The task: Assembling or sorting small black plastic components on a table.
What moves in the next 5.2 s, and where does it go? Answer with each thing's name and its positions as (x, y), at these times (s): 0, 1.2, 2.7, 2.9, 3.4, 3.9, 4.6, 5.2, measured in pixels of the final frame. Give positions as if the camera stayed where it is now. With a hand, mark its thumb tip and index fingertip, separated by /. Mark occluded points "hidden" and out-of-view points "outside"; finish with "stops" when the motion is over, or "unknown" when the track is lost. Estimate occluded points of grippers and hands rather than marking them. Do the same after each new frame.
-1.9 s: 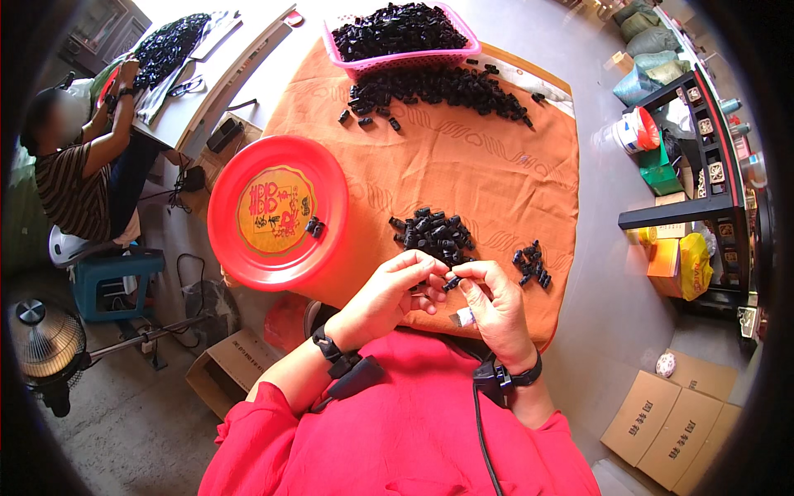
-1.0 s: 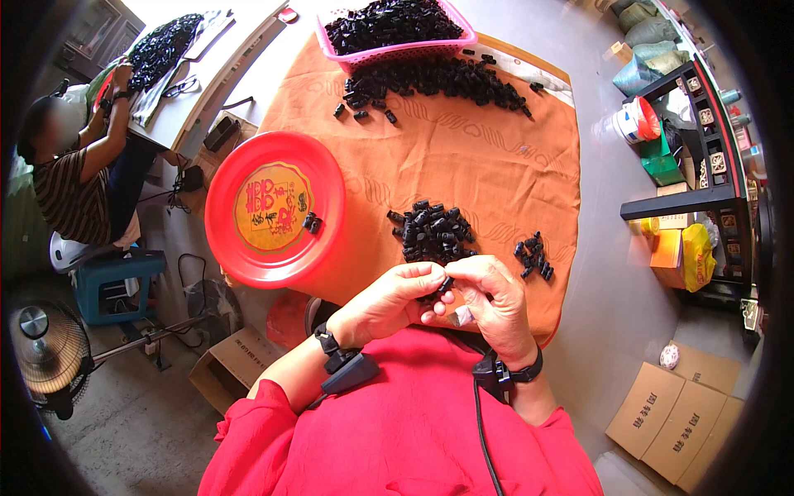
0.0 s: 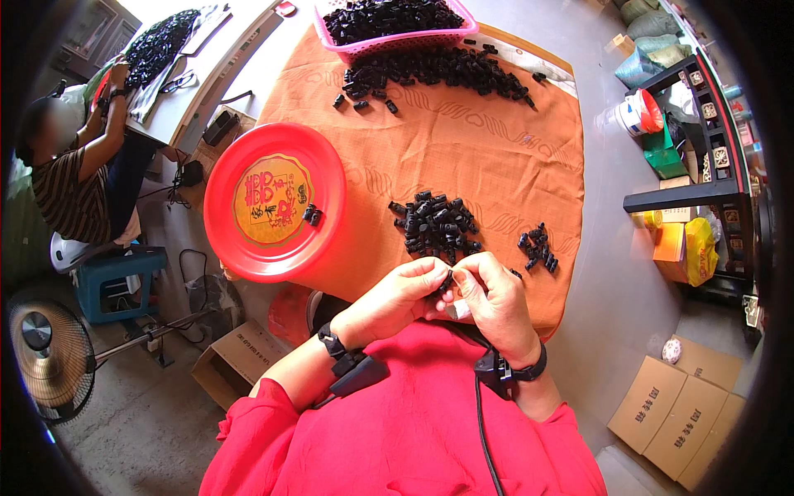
small metal blade tool: (460, 310) (452, 321) (446, 285) (446, 285) (446, 285) (478, 272) (446, 289) (458, 279)
right hand: (458, 274)/(458, 274) (440, 295)/(441, 262) (459, 260)/(460, 245) (459, 261)/(460, 244) (459, 260)/(462, 245) (485, 249)/(488, 234) (460, 262)/(459, 252) (474, 257)/(476, 241)

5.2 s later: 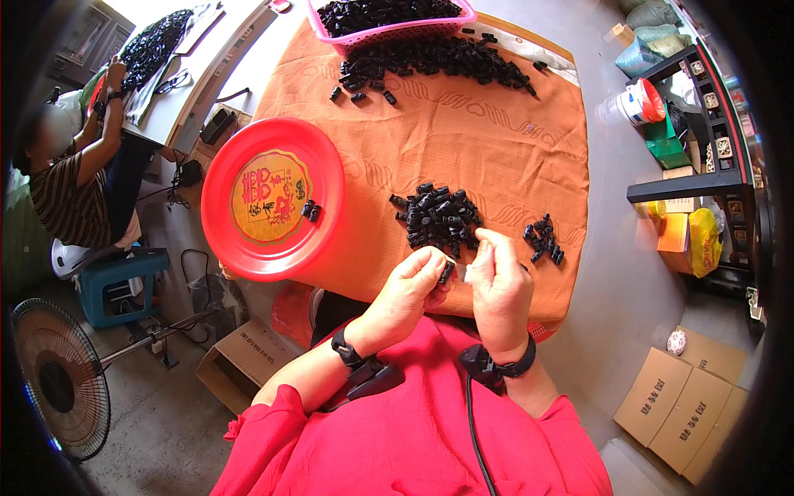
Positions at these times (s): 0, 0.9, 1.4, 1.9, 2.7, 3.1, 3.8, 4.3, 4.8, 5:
small metal blade tool: (463, 273) (451, 284) (464, 273) (453, 287) (450, 286) (450, 286) (451, 286) (451, 284) (458, 284) (455, 295)
right hand: (479, 250)/(481, 233) (464, 255)/(462, 247) (481, 250)/(482, 235) (468, 259)/(465, 250) (464, 258)/(462, 254) (463, 257)/(462, 254) (462, 258)/(461, 254) (465, 259)/(465, 252) (470, 254)/(467, 247) (457, 267)/(458, 260)

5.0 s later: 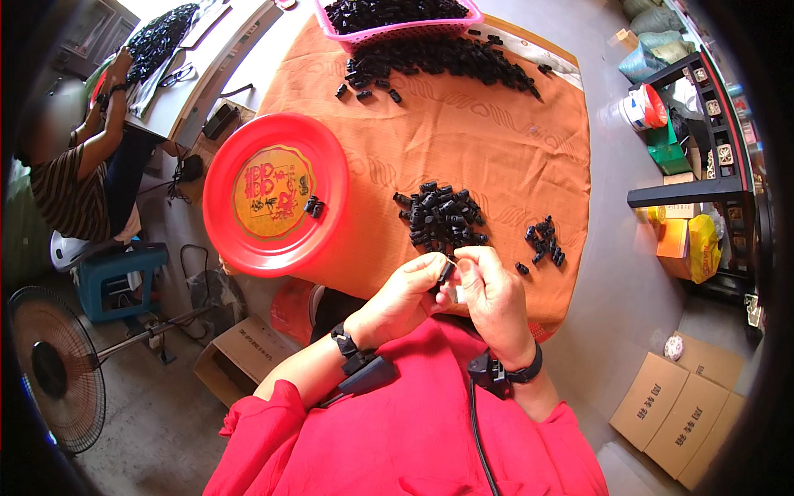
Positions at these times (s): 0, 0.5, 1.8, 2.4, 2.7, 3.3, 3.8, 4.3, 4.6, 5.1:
small metal blade tool: (458, 294) (453, 298) hidden (466, 303) (463, 307) (476, 302) (473, 312) (481, 309) (479, 310) (474, 332)
left hand: (442, 261)/(450, 271) (443, 257)/(448, 270) (478, 337)/(505, 321) outside outside (476, 300)/(497, 279) (446, 242)/(457, 220) (440, 241)/(446, 234) (448, 269)/(431, 262) (446, 308)/(458, 312)
right hand: (460, 266)/(461, 260) (454, 267)/(456, 268) (479, 263)/(478, 262) (476, 278)/(475, 281) (473, 281)/(471, 284) (486, 282)/(482, 285) (483, 290)/(478, 292) (489, 288)/(484, 290) (489, 289)/(483, 289) (481, 304)/(471, 301)

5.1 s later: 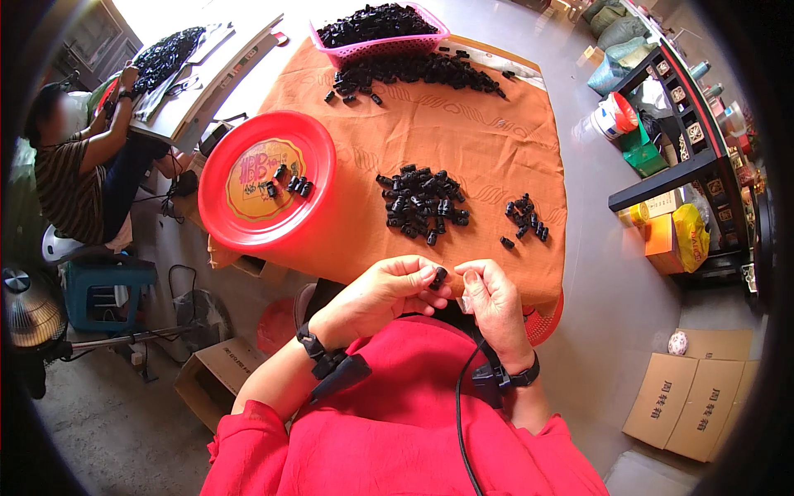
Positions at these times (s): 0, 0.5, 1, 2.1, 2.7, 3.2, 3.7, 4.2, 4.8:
small metal blade tool: (465, 304) (454, 324) (452, 324) (448, 342) (446, 339) (447, 341) (447, 338) (447, 322) (439, 314)
small black plastic component: (438, 278) (440, 294) (438, 295) (440, 301) (439, 299) (434, 299) (438, 314) (438, 305) (435, 303)
left hand: (432, 269)/(446, 277) (431, 281)/(440, 291) (431, 287)/(440, 295) (429, 292)/(440, 295) (426, 286)/(440, 292) (427, 285)/(442, 292) (433, 298)/(431, 308) (431, 290)/(445, 301) (427, 287)/(443, 298)
right hand: (468, 273)/(459, 273) (450, 294)/(448, 289) (453, 290)/(448, 288) (441, 316)/(442, 291) (437, 317)/(442, 284) (439, 317)/(438, 285) (443, 303)/(440, 300) (451, 292)/(448, 287) (450, 288)/(451, 273)

